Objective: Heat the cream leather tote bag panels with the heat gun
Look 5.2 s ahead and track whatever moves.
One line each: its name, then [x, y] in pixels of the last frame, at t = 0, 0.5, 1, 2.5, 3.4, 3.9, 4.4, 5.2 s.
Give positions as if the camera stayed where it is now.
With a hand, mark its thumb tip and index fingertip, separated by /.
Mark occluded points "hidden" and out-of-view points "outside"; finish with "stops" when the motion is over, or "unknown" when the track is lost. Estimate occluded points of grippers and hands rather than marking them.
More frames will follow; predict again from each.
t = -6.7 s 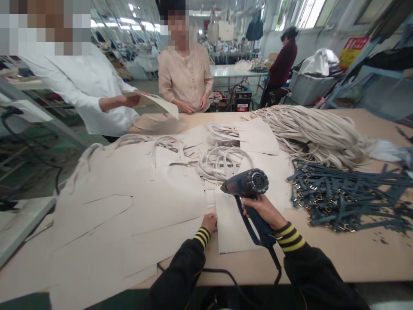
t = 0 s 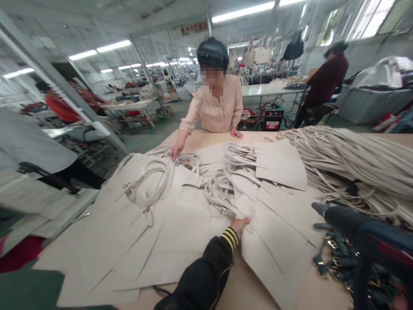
dark blue heat gun: hidden hidden [257, 237] [174, 164] [156, 198] [196, 215] [251, 243] [329, 251]
cream leather tote panel: [142, 237] [142, 237] [124, 238] hidden [125, 240] [116, 197] [142, 187] [126, 206]
cream leather tote panel: [277, 245] [255, 246] stops
left hand: [254, 218]/[252, 214] [185, 215]/[179, 206] [129, 195]/[130, 194] unknown

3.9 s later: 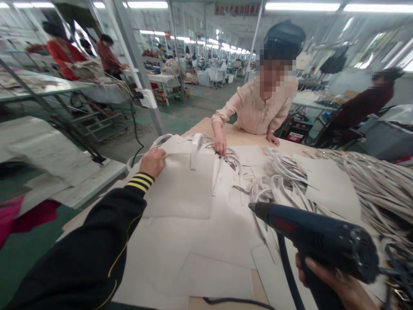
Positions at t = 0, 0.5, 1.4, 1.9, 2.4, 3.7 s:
dark blue heat gun: [318, 243] [412, 303] outside outside outside [378, 295]
cream leather tote panel: [179, 185] [191, 177] [177, 196] stops
cream leather tote panel: [312, 271] [312, 271] [312, 271] [312, 271] hidden [261, 265]
left hand: [166, 154]/[164, 155] [201, 170]/[194, 163] [205, 200]/[199, 190] [289, 269]/[285, 267] unknown
right hand: [308, 260]/[299, 264] [389, 309]/outside outside outside outside outside

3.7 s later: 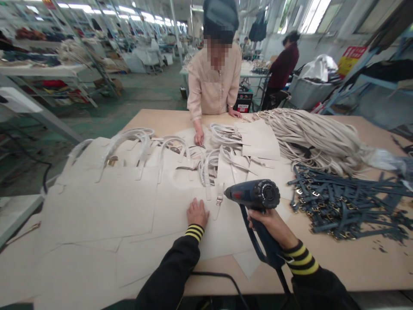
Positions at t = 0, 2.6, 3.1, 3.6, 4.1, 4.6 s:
dark blue heat gun: [255, 201] [323, 214] [252, 198] [294, 195] [294, 215] [291, 217]
cream leather tote panel: [219, 222] [130, 170] stops
cream leather tote panel: hidden [253, 212] [242, 219] [234, 233] [235, 244] [226, 243]
left hand: [206, 212]/[201, 202] [229, 209]/[228, 210] [226, 214]/[226, 213] [196, 218]/[197, 213] [221, 225]/[220, 217] [194, 229]/[191, 220]
right hand: [249, 212]/[249, 216] [306, 226]/[300, 235] [244, 209]/[245, 217] [283, 205]/[281, 212] [287, 228]/[288, 241] [279, 224]/[279, 231]

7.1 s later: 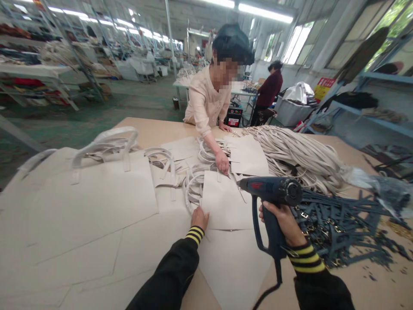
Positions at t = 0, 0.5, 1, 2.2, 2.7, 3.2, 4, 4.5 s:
dark blue heat gun: [272, 198] [269, 191] [254, 184] [288, 250] [281, 259] [345, 280] [262, 279] [293, 218]
small cream leather tote panel: [227, 201] [229, 207] [225, 212] [223, 210] [222, 209] [194, 215] [135, 227] [135, 227]
cream leather tote panel: [234, 263] [234, 263] [234, 263] [234, 263] [234, 263] [234, 263] [234, 263] [248, 268]
left hand: [208, 213]/[205, 211] [208, 216]/[208, 217] [204, 223]/[203, 217] [206, 206]/[206, 211] [208, 203]/[207, 208] unknown
right hand: [264, 202]/[263, 204] [262, 198]/[260, 200] [246, 191]/[246, 195] [284, 261]/[282, 264] [273, 270]/[272, 275] [329, 294]/[320, 290] [262, 305]/outside [285, 226]/[284, 228]

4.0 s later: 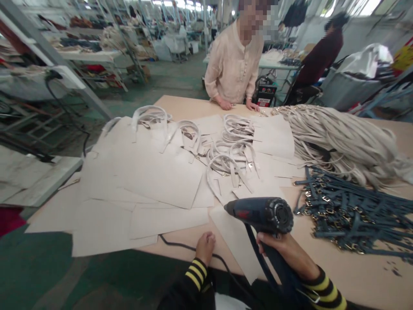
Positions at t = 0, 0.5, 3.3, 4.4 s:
dark blue heat gun: [261, 220] [303, 187] [267, 187] [287, 188]
cream leather tote panel: [244, 226] [254, 224] [155, 161] [155, 161]
cream leather tote panel: hidden hidden [240, 200] [250, 206]
left hand: [213, 236]/[213, 234] [223, 224]/[224, 226] [215, 198]/[215, 200] [224, 201]/[226, 203]
right hand: [257, 232]/[257, 241] [293, 191]/[292, 195] [262, 195]/[258, 204] [282, 194]/[280, 196]

